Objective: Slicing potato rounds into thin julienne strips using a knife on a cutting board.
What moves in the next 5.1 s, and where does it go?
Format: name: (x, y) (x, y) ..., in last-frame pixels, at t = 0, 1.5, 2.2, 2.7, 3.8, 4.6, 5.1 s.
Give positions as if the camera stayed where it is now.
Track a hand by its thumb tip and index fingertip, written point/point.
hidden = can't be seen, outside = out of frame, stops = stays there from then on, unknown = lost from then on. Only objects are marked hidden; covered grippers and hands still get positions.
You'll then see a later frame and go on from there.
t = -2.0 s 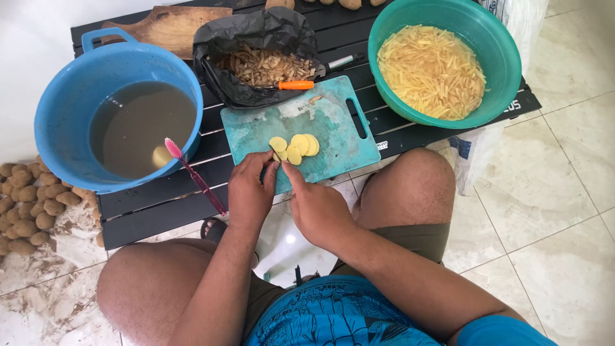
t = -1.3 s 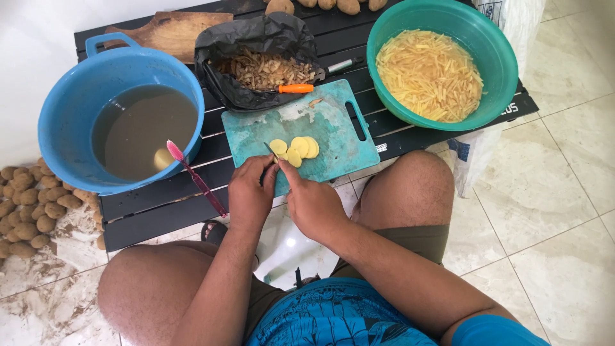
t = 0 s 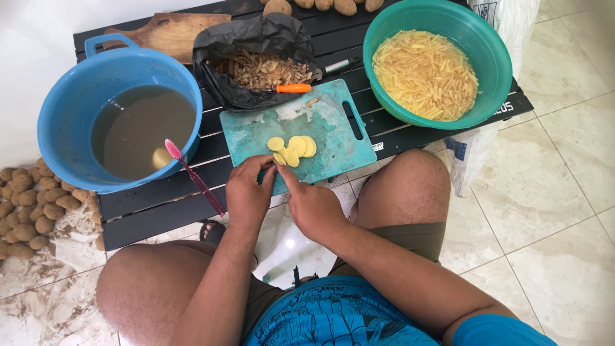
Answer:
small knife with yellow-orange handle: (276, 163) (295, 176) (290, 171) (288, 169) (296, 184) (292, 183) (281, 176)
peeled potato end piece: (274, 161) (287, 168) (285, 169) (285, 169) (286, 172) (283, 167) (276, 169)
left hand: (277, 168)/(273, 159) (285, 171)/(284, 167) (282, 175)/(279, 174) (282, 177)/(280, 176) (282, 177)/(279, 176) (281, 175)/(278, 173) (279, 180)/(273, 171)
right hand: (295, 195)/(282, 165) (306, 198)/(295, 167) (304, 198)/(293, 169) (304, 201)/(293, 170) (311, 203)/(298, 178) (305, 203)/(293, 175) (302, 208)/(288, 181)

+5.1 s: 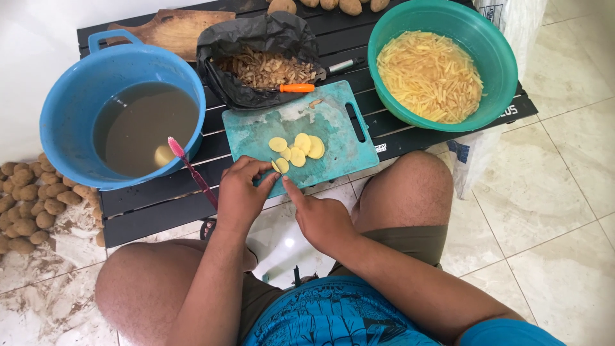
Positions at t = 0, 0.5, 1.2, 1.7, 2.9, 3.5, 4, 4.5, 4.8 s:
left hand: (279, 178)/(272, 169) (280, 178)/(269, 168) (262, 183)/(263, 169) (267, 177)/(265, 166) stops
right hand: (301, 206)/(288, 180) (303, 203)/(291, 176) (307, 212)/(293, 184) (301, 207)/(288, 176) (296, 206)/(281, 174) (298, 207)/(284, 175) (292, 200)/(278, 168) (294, 208)/(281, 175) (291, 201)/(276, 170)

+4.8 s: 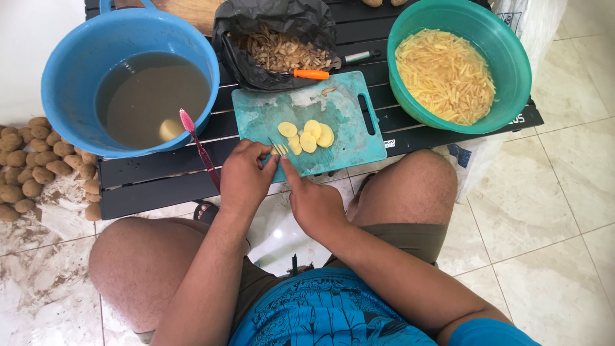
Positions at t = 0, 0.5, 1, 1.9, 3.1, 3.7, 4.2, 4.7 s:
small knife with yellow-orange handle: (281, 156) (284, 160) (282, 157) (281, 161) (280, 155) (293, 159) (306, 170) (310, 163)
round potato slice: (286, 129) (286, 129) (286, 129) (286, 129) (286, 129) (286, 129) (288, 131) (261, 142)
left hand: (275, 162)/(270, 153) (275, 162)/(271, 152) (273, 162)/(270, 153) (271, 162)/(271, 155) (273, 161)/(272, 156) (277, 169)/(287, 155) (278, 135)/(283, 125) (257, 150)/(255, 132)
right hand: (297, 189)/(285, 157) (301, 197)/(289, 165) (299, 194)/(288, 160) (299, 197)/(286, 165) (298, 187)/(288, 156) (306, 178)/(296, 159) (317, 179)/(305, 166) (324, 177)/(312, 160)

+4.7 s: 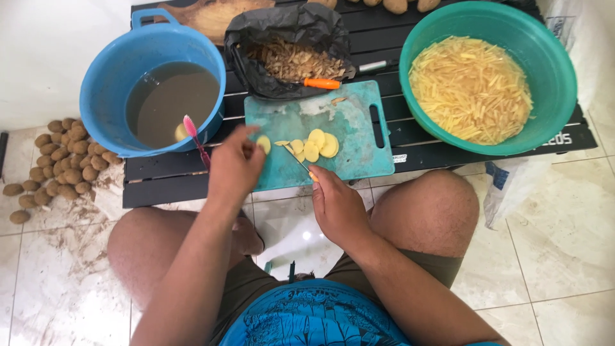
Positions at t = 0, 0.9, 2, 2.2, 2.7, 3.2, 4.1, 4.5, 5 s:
small knife with yellow-orange handle: (307, 169) (288, 165) (286, 160) (285, 161) (282, 154) (284, 160) (279, 160) (280, 161) (275, 152)
round potato slice: (263, 145) (274, 157) (274, 155) (274, 156) (275, 156) (274, 157) stops
left hand: (259, 152)/(260, 135) (277, 167)/(269, 153) (278, 168)/(271, 152) (278, 167)/(272, 152) (278, 168)/(272, 153) (278, 168)/(272, 153) (276, 169)/(271, 154) stops
right hand: (318, 184)/(310, 166) (306, 200)/(294, 168) (303, 195)/(290, 163) (302, 196)/(289, 164) (299, 189)/(288, 157) (301, 197)/(288, 164) (297, 194)/(282, 162) (298, 197)/(285, 164) (293, 186)/(279, 155)

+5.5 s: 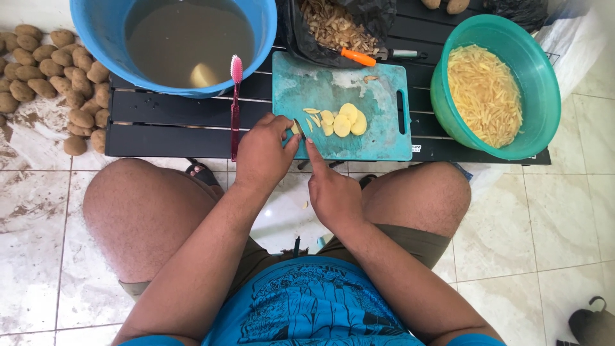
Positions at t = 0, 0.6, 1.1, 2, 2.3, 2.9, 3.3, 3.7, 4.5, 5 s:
small knife with yellow-orange handle: (304, 136) (305, 139) (298, 128) (302, 138) (302, 141) (298, 131) (300, 139) (295, 132) (292, 128) (314, 138)
right hand: (317, 177)/(310, 140) (318, 180)/(311, 144) (310, 167)/(303, 132) (316, 180)/(308, 141) (316, 181)/(308, 144) (312, 173)/(303, 135) (314, 181)/(305, 142) (309, 170)/(299, 133) (308, 167)/(298, 132) (320, 158)/(317, 135)

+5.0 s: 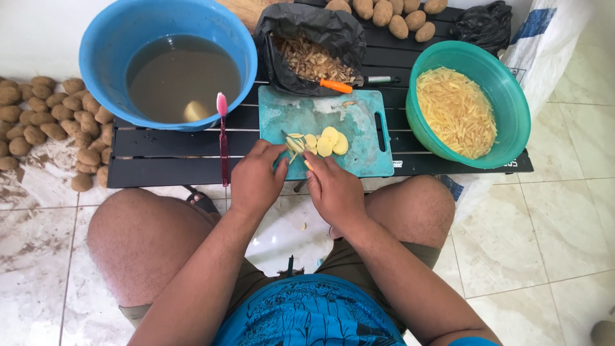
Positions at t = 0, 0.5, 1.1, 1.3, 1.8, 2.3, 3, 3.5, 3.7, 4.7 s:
small knife with yellow-orange handle: (303, 157) (314, 168) (350, 174) (350, 173) (337, 180) (316, 180) (313, 172) (297, 161) (290, 153) (290, 152)
round potato slice: (310, 140) (310, 140) (315, 141) (312, 136) (298, 128) (299, 124) (285, 150) stops
left hand: (283, 162)/(284, 151) (287, 163)/(296, 152) (311, 147)/(310, 141) (307, 135)/(305, 137) (291, 131)/(292, 128) (291, 130)/(289, 127) (281, 161)/(280, 147) stops
right hand: (309, 174)/(305, 154) (324, 187)/(314, 169) (354, 188)/(349, 168) (355, 185)/(350, 168) (346, 192)/(337, 175) (330, 192)/(320, 178) (326, 192)/(317, 169) (311, 201)/(302, 166) (302, 191)/(295, 155) (301, 189)/(294, 154)

